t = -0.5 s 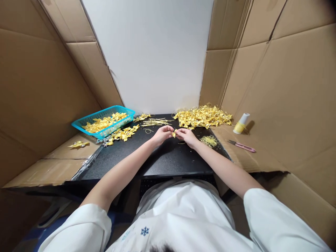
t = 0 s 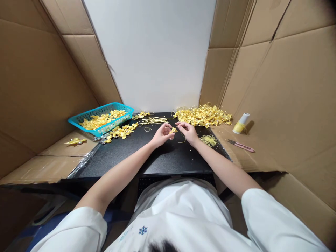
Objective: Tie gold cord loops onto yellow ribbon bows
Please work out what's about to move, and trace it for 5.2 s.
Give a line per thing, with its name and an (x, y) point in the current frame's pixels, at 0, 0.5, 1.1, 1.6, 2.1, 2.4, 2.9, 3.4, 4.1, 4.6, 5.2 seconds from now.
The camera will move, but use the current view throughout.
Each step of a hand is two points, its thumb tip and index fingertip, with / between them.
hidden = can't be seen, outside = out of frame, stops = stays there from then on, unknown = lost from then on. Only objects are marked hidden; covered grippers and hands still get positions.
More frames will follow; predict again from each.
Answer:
right hand: (176, 127)/(176, 129) (178, 126)/(180, 128) (177, 133)/(176, 135) stops

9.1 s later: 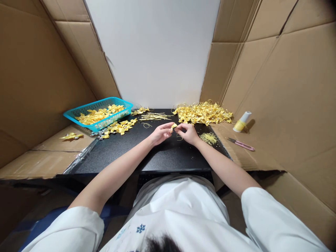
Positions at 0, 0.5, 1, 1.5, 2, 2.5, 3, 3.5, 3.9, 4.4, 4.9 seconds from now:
yellow ribbon bow: (173, 126) (174, 126) (174, 126) (174, 133) (177, 136) (177, 138) (171, 136) stops
thin gold cord: (180, 139) (180, 138) (180, 138) (179, 139) (187, 126) (184, 125) (178, 133) (179, 135) (177, 135) (176, 139) (175, 140)
left hand: (172, 130)/(173, 124) (172, 131)/(173, 124) (173, 130)/(173, 124) (176, 135)/(177, 129) (177, 139)/(179, 134) (177, 140)/(179, 136) (150, 130)/(152, 127) (126, 129)/(127, 129) (129, 123)/(127, 124) (171, 127)/(170, 125) (172, 130)/(172, 129)
right hand: (175, 130)/(175, 131) (175, 130)/(175, 131) (177, 127)/(176, 126) (173, 129)/(174, 131) (201, 106)/(199, 110) (192, 112)/(192, 111) (178, 125)/(177, 122) (177, 124)/(178, 125) (175, 126)/(176, 125) (171, 131)/(171, 131) (169, 133)/(171, 131)

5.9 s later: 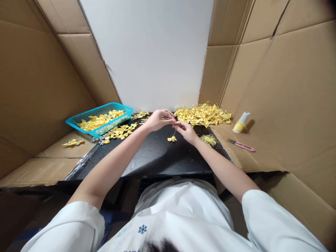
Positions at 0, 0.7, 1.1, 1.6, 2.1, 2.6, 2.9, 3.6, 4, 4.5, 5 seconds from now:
yellow ribbon bow: (172, 139) (177, 139) (177, 137) (173, 132) stops
thin gold cord: (175, 131) (178, 130) (180, 136) (177, 141) (175, 139) hidden hidden hidden hidden hidden hidden
left hand: (177, 121)/(175, 123) (174, 140)/(172, 140) (176, 139)/(173, 141) (174, 135)/(171, 134) (173, 135)/(169, 135) (174, 135)/(169, 136) (174, 136)/(169, 136) (174, 136)/(169, 136) (174, 135)/(170, 137) (171, 135)/(170, 136) (171, 134)/(170, 135)
right hand: (173, 127)/(171, 126) (179, 121)/(176, 122) (176, 126)/(177, 129) (174, 134)/(179, 139) (174, 135)/(177, 140) stops

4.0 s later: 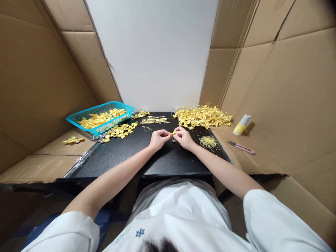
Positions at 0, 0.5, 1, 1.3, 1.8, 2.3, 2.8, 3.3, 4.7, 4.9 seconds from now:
right hand: (173, 136)/(177, 140) (174, 136)/(177, 140) (174, 136)/(177, 140) (174, 136)/(176, 140) (173, 136)/(176, 141) (172, 134)/(175, 132) (173, 130)/(173, 135) (174, 126)/(175, 127) (169, 136)/(174, 134) (170, 137)/(172, 136)

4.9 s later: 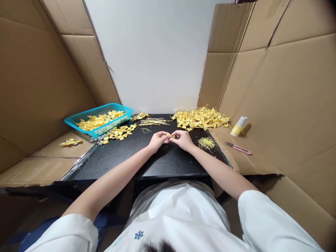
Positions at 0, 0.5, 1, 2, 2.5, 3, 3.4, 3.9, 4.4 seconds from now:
yellow ribbon bow: (171, 137) (173, 140) (173, 143) (172, 150) stops
thin gold cord: hidden (180, 132) (177, 137) (172, 140) stops
left hand: (172, 136)/(169, 136) (172, 139)/(170, 139) (177, 153)/(172, 156) (140, 126)/(140, 126) (140, 125)/(141, 126) (145, 126)/(146, 127) (147, 119)/(147, 118) (167, 133)/(170, 132) (169, 130)/(167, 130)
right hand: (168, 139)/(170, 138) (188, 119)/(187, 120) (180, 124)/(177, 123) (169, 129)/(169, 126) (169, 125)/(167, 125) (171, 125)/(169, 125) (167, 122)/(167, 119) (171, 130)/(171, 133) (173, 132)/(171, 134)

